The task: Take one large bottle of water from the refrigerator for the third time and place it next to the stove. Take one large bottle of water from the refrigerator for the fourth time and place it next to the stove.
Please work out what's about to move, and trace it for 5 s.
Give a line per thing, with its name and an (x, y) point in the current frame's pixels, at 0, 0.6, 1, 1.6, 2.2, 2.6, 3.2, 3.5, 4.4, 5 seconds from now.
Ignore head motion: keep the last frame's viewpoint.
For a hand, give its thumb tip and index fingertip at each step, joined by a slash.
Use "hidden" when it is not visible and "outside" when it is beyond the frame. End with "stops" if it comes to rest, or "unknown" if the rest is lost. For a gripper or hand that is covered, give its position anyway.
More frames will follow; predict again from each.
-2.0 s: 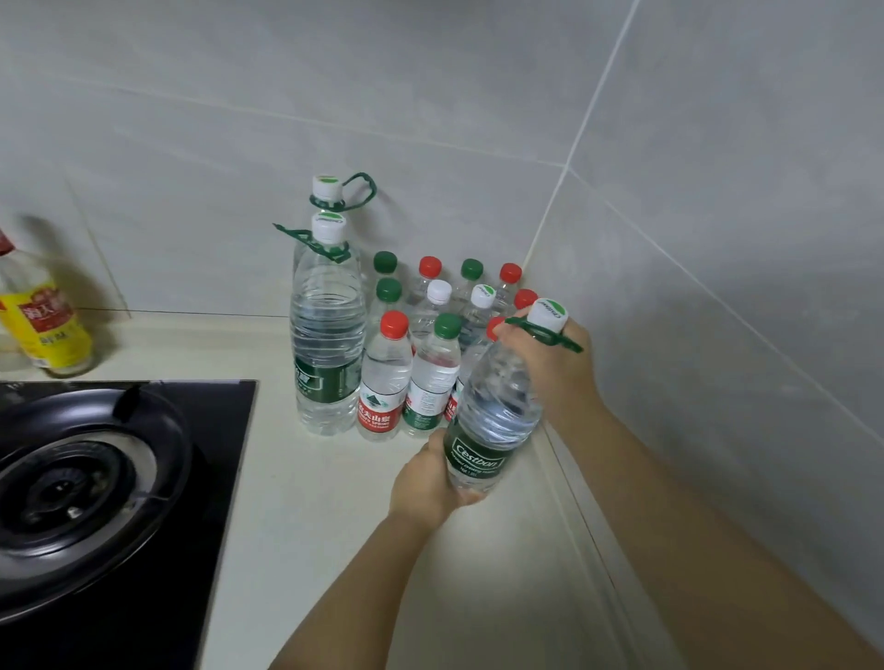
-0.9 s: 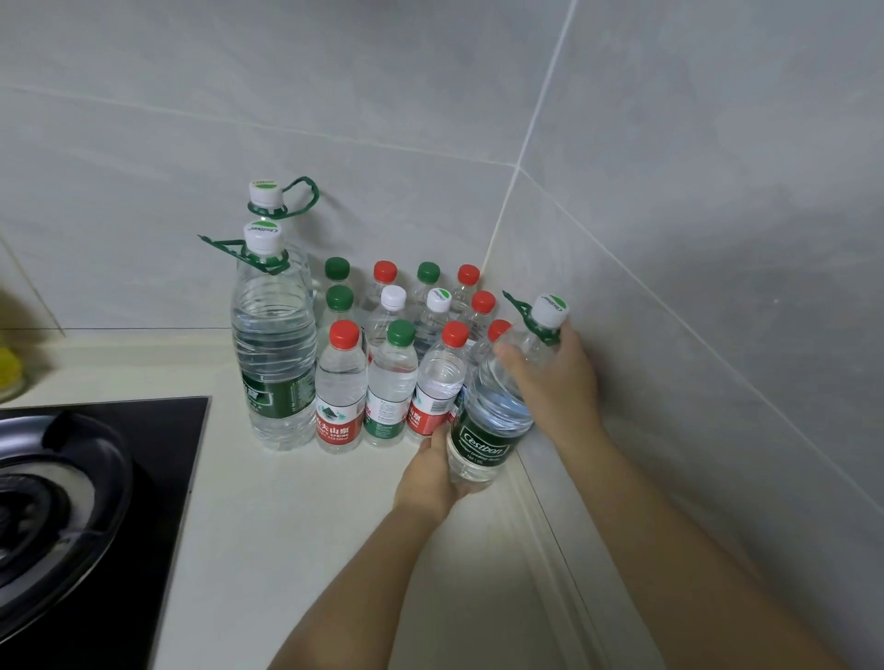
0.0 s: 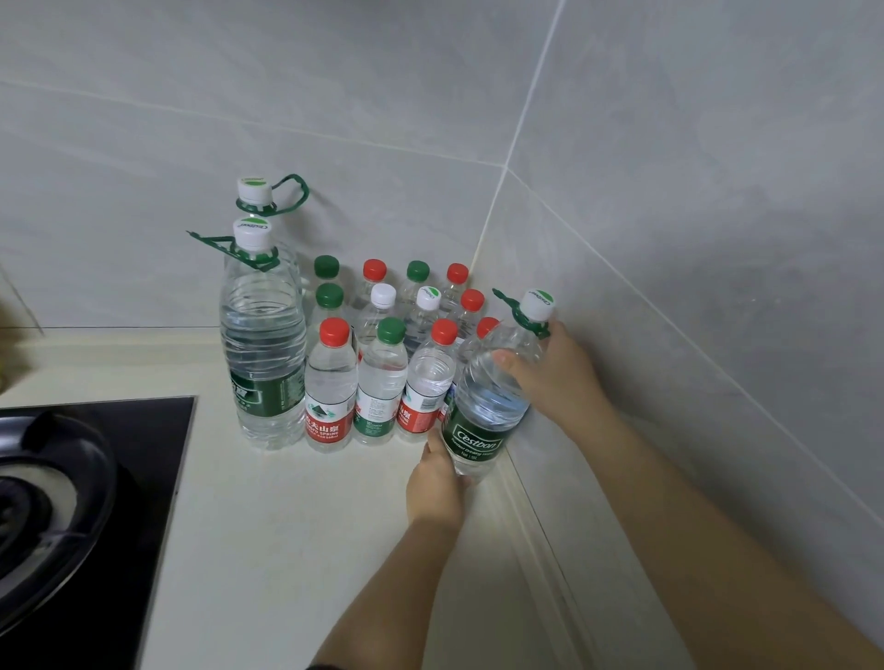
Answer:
left hand: (467, 477)/(436, 427) (457, 475)/(435, 431) (451, 508)/(409, 436) (210, 636)/(158, 525) unknown
right hand: (495, 351)/(521, 321) (496, 354)/(519, 322) (504, 396)/(530, 363) (354, 550)/(387, 458) unknown

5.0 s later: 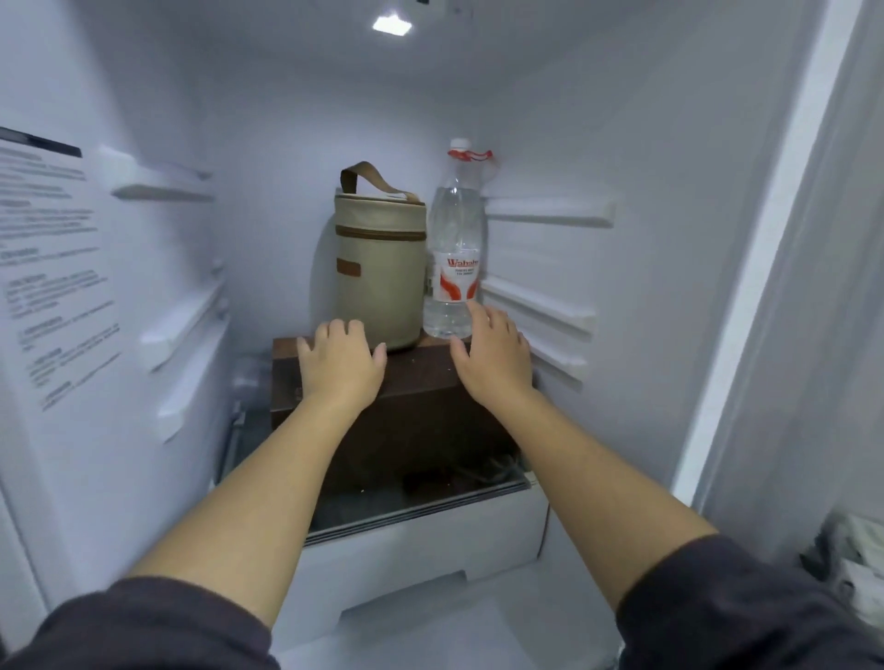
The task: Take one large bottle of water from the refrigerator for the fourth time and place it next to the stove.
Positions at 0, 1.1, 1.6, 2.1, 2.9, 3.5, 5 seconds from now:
large water bottle with red handle and red-white label: (454, 246) (453, 250) (473, 259) (477, 265) (557, 340) (509, 546) (535, 581)
left hand: (383, 341)/(357, 332) (380, 342)/(358, 325) (383, 347)/(361, 329) (382, 347)/(360, 329) (379, 342)/(374, 337) (499, 567)/(480, 509) outside/(500, 605)
right hand: (454, 334)/(471, 298) (437, 193)/(478, 178) (452, 193)/(492, 159) (441, 158)/(470, 159) (567, 200)/(575, 194) (490, 431)/(512, 425) (554, 484)/(575, 499)

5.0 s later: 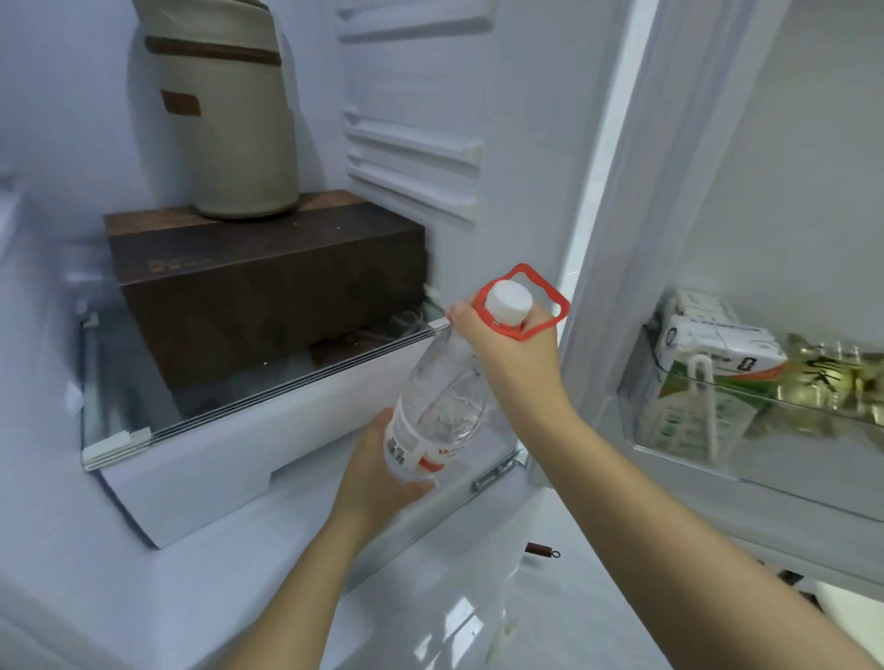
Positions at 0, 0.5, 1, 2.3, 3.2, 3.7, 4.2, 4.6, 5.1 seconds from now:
large water bottle with red handle and red-white label: (445, 398) (671, 544) outside hidden hidden hidden hidden hidden hidden
left hand: (440, 482)/(419, 431) (542, 635)/(537, 498) outside unknown
right hand: (452, 306)/(471, 312) (834, 456)/(811, 462) outside unknown

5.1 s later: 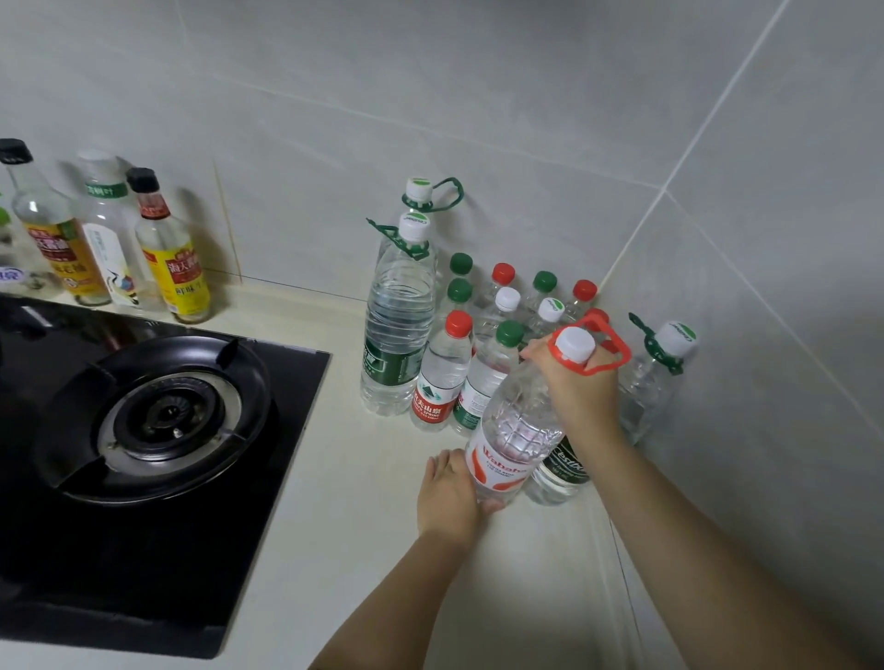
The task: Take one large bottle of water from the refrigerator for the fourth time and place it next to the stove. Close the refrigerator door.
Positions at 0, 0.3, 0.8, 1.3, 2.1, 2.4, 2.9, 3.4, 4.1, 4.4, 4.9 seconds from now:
left hand: (501, 491)/(464, 450) (504, 474)/(460, 440) (512, 481)/(469, 422) (510, 479)/(470, 423) (458, 500)/(422, 435) (471, 518)/(434, 449) (505, 505)/(497, 433) (405, 509)/(383, 436) unknown
right hand: (528, 345)/(543, 343) (526, 330)/(538, 343) (526, 365)/(549, 336) (528, 366)/(550, 333) (540, 408)/(564, 383) (522, 441)/(548, 451) (526, 435)/(549, 434) (488, 476)/(523, 460) unknown

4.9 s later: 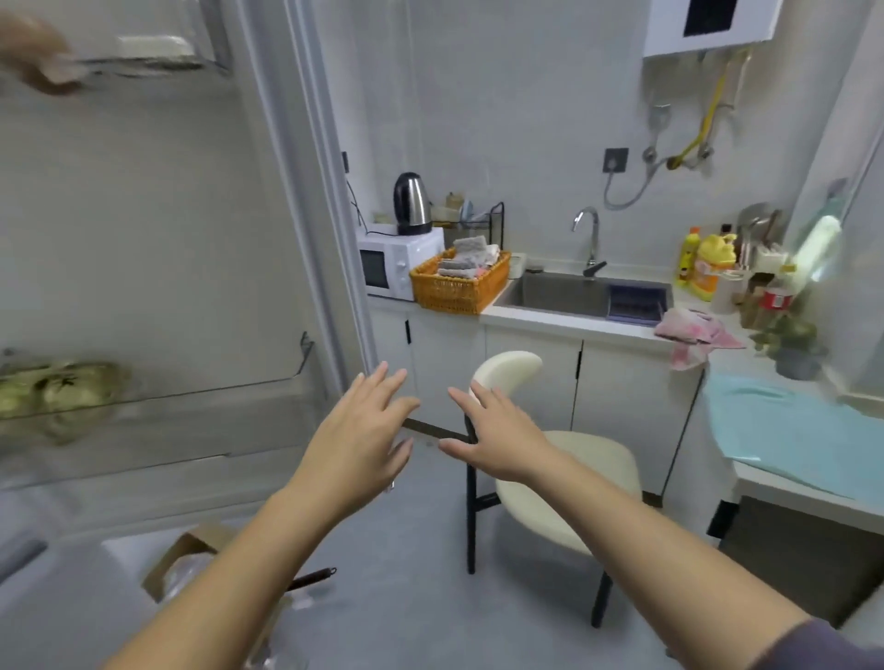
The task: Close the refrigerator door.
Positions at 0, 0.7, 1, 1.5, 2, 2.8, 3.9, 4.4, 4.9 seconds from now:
white refrigerator door: (159, 263) (123, 244) (110, 280) (43, 340) outside outside outside outside outside
left hand: (407, 447)/(413, 407) (304, 402)/(296, 363) (248, 455)/(241, 419) (90, 622)/(8, 539) outside unknown
right hand: (438, 438)/(450, 382) (367, 410)/(375, 344) (359, 435)/(369, 420) (289, 535)/(245, 448) outside unknown

